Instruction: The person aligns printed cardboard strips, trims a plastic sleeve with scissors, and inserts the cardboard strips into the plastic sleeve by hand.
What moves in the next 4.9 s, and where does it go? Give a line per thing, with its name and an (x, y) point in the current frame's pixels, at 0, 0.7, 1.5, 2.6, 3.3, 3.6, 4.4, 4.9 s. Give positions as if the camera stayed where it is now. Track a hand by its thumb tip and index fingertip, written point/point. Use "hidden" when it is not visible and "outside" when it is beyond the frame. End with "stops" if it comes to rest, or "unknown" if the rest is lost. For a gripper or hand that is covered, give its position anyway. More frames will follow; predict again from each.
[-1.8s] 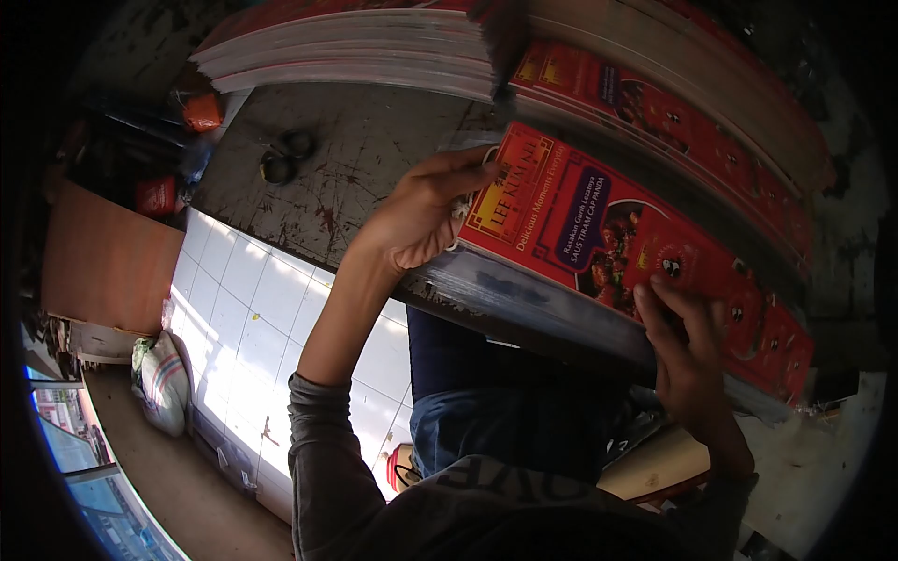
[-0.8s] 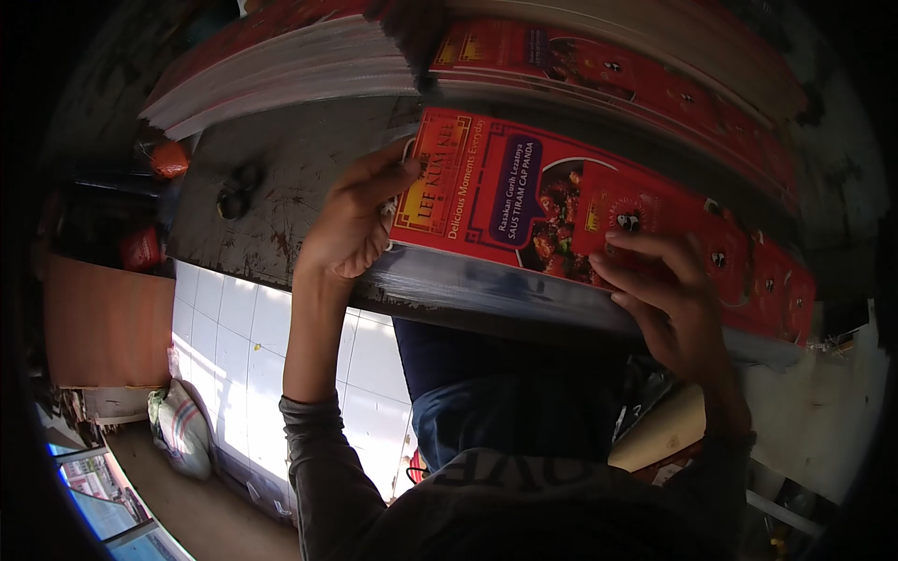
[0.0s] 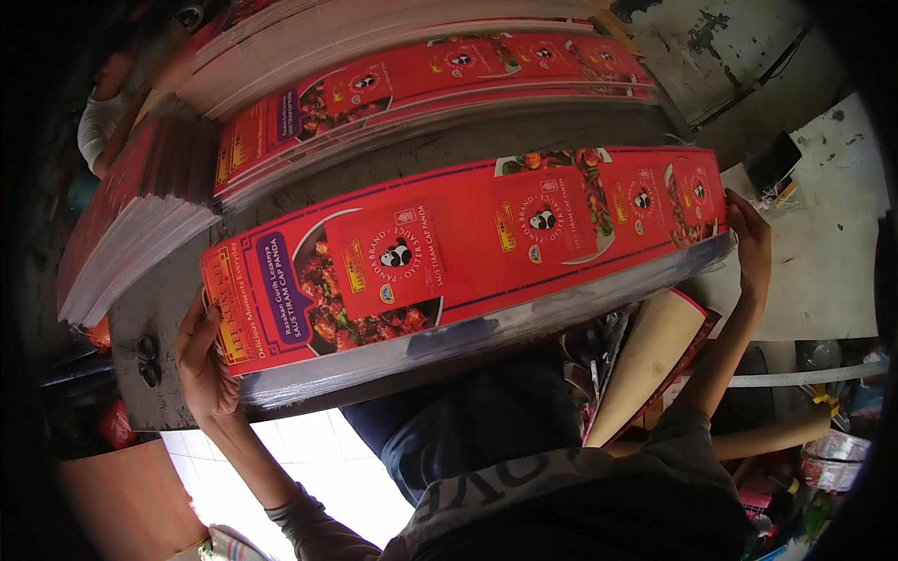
red printed cardboard strip: (470, 241) (466, 280) (491, 406) hidden (416, 313) (394, 198) (427, 197) (456, 217)
red strip with plastic pockets and cord: hidden (465, 270) (494, 335) (413, 350) (426, 263) hidden hidden hidden
left hand: (210, 312)/(222, 270) (190, 359)/(173, 342) (225, 413)/(219, 395) (165, 417)/(184, 420) (124, 364)/(116, 348) (142, 312)/(135, 282) (168, 291)/(169, 250) (200, 303)/(206, 270)
right hand: (735, 205)/(730, 189) (751, 209)/(759, 183) (741, 225)/(742, 209) (733, 224)/(733, 213) (720, 204)/(718, 194) (732, 164)/(729, 142) (731, 150)/(724, 133) (706, 158)/(700, 148)

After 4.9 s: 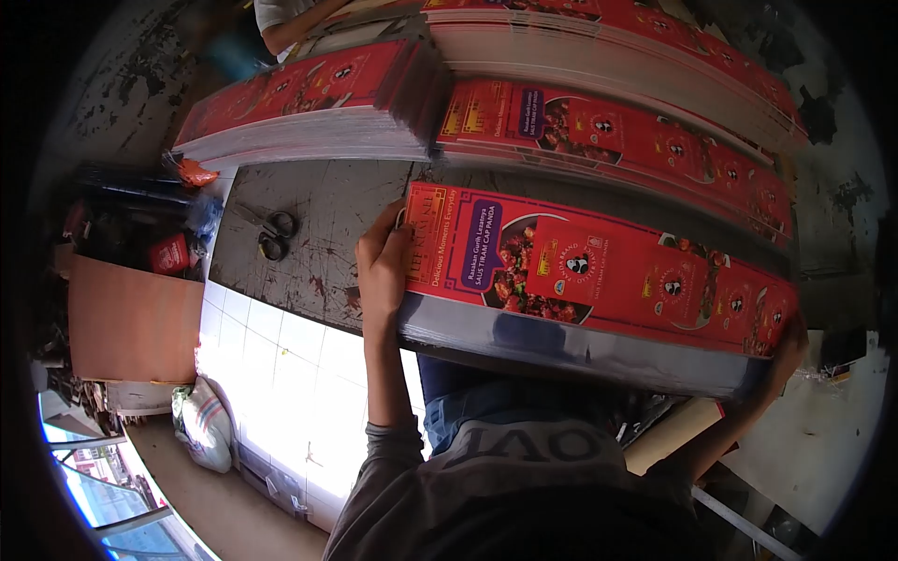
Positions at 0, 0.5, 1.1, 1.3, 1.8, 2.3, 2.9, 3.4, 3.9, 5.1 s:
left hand: (400, 229)/(411, 202) (352, 216)/(412, 203) (349, 213)/(408, 205) (353, 211)/(408, 204) (366, 211)/(408, 205) (378, 210)/(408, 204) (406, 218)/(419, 204) (416, 226)/(414, 200) (417, 222)/(415, 203) (408, 217)/(417, 202)

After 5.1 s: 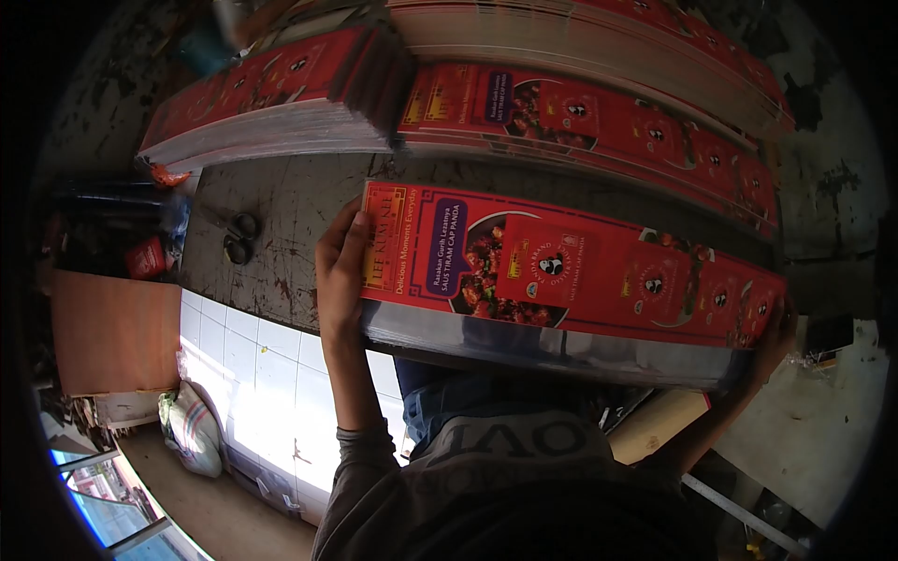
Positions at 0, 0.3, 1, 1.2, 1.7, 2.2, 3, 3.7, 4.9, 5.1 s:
red printed cardboard strip: (603, 273) (604, 278) (603, 343) (603, 343) (582, 368) (593, 354) (617, 321) (632, 316) (594, 279) (626, 237)
red strip with plastic pockets and cord: hidden hidden (616, 289) (617, 288) (605, 307) (620, 320) (797, 310) (783, 175) (780, 189) (780, 189)
left hand: (367, 216)/(377, 198) (368, 218)/(376, 199) (346, 303)/(338, 301) (351, 302)/(342, 299) (393, 357)/(369, 330) (347, 345)/(318, 376) (452, 312)/(445, 250) (450, 301)/(437, 250) (407, 288)/(410, 237) (444, 158)/(438, 145)
right hand: (781, 299)/(782, 294) (786, 306)/(785, 298) (790, 351)/(794, 349) (789, 358)/(793, 358) (795, 369)/(793, 352) (710, 348)/(761, 282) (791, 435)/(780, 431) (796, 190)/(801, 185) (723, 359)/(721, 302) (711, 248)/(731, 235)

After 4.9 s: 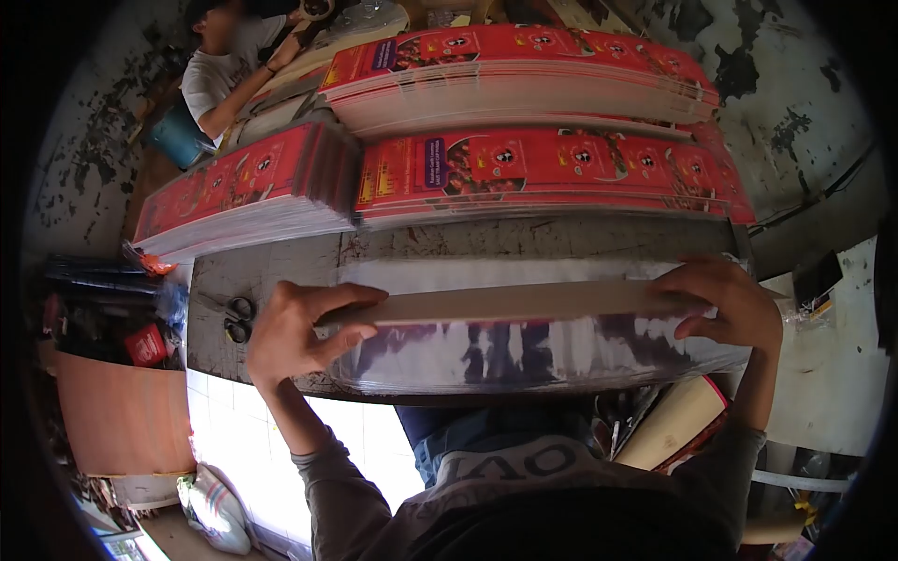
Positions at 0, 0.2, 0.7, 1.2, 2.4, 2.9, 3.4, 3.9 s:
red printed cardboard strip: (533, 303) (556, 260) (551, 260) (551, 256) (502, 204) (313, 224) (535, 250) (534, 242)
left hand: (375, 341)/(371, 299) (383, 232)/(378, 222) (388, 214)/(387, 216) (367, 213)/(367, 205) (449, 317)/(447, 278) (441, 325)/(450, 317) (424, 313)/(399, 298) (361, 286)/(338, 277)
right hand: (676, 341)/(661, 291) (641, 245)/(661, 226) (611, 217)/(633, 220) (610, 217)/(632, 220) (605, 166)/(629, 174) (409, 174)/(446, 181) (623, 225)/(639, 225) (626, 218)/(644, 219)

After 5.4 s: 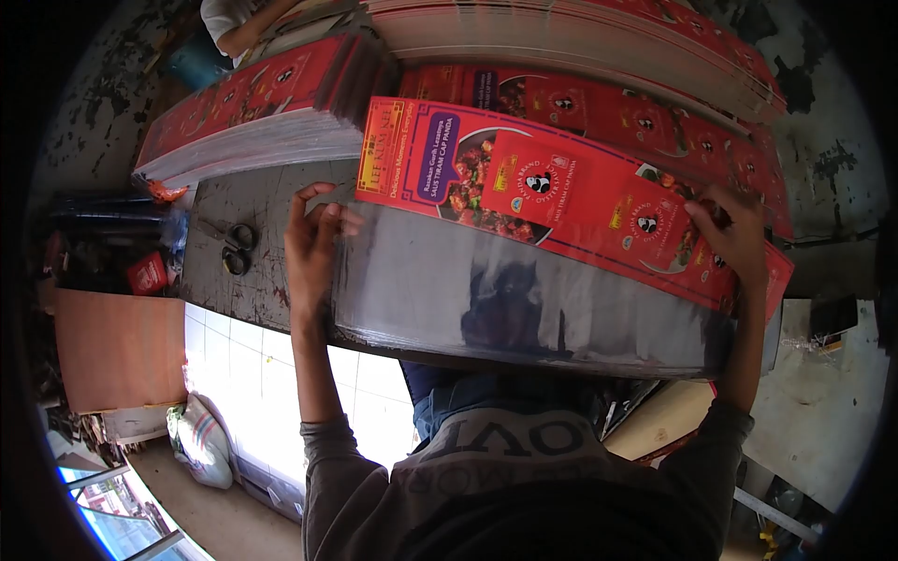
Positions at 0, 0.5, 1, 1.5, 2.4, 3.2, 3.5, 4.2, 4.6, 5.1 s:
red printed cardboard strip: (592, 201) (595, 203) (598, 205) (597, 199) (600, 204) (586, 223) (580, 223) (580, 230) stops
clear plastic sleeve: (547, 292) (549, 289) (546, 291) (547, 292) (548, 292) (549, 295) (567, 297) (588, 305) stops
left hand: (335, 204)/(333, 188) (344, 215)/(334, 186) (343, 214)/(335, 188) (336, 217)/(327, 200) (344, 215)/(339, 205) (347, 215)/(347, 201) (358, 213)/(343, 180) (435, 197)/(436, 146) (429, 190)/(435, 149) (425, 192)/(431, 152)
right hand: (689, 207)/(702, 203) (694, 206)/(709, 202) (693, 207)/(706, 203) (691, 203)/(705, 202) (700, 211)/(713, 204) (669, 215)/(681, 209) (708, 207)/(722, 185) (709, 290)/(693, 278) (711, 296)/(694, 287) (712, 293)/(697, 280)

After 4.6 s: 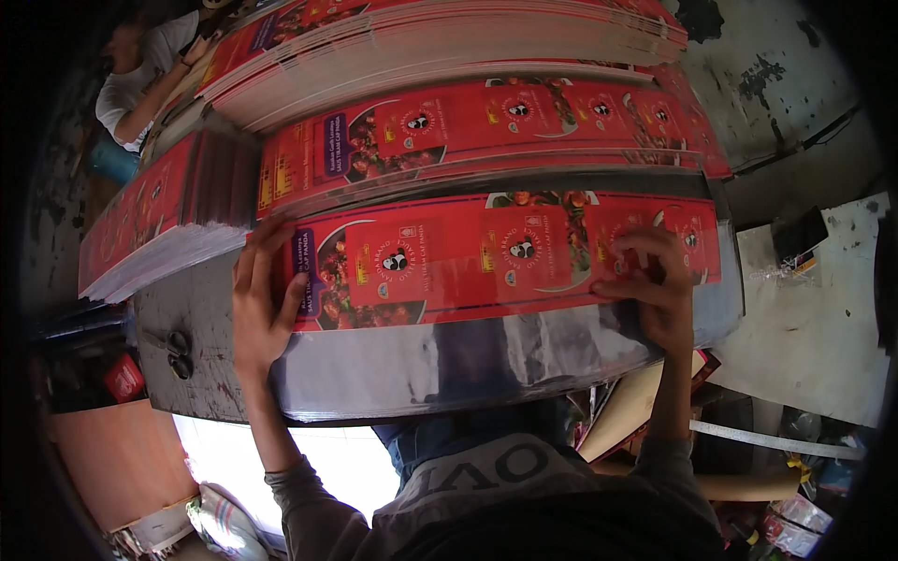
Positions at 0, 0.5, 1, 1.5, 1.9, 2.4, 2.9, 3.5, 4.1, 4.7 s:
right hand: (636, 282)/(609, 282) (637, 277)/(612, 272) (625, 290)/(604, 274) (637, 283)/(610, 267) (629, 292)/(605, 281) (635, 274)/(617, 234) (620, 284)/(618, 257) (619, 283)/(621, 255) (632, 289)/(628, 284) (629, 312)/(620, 299)

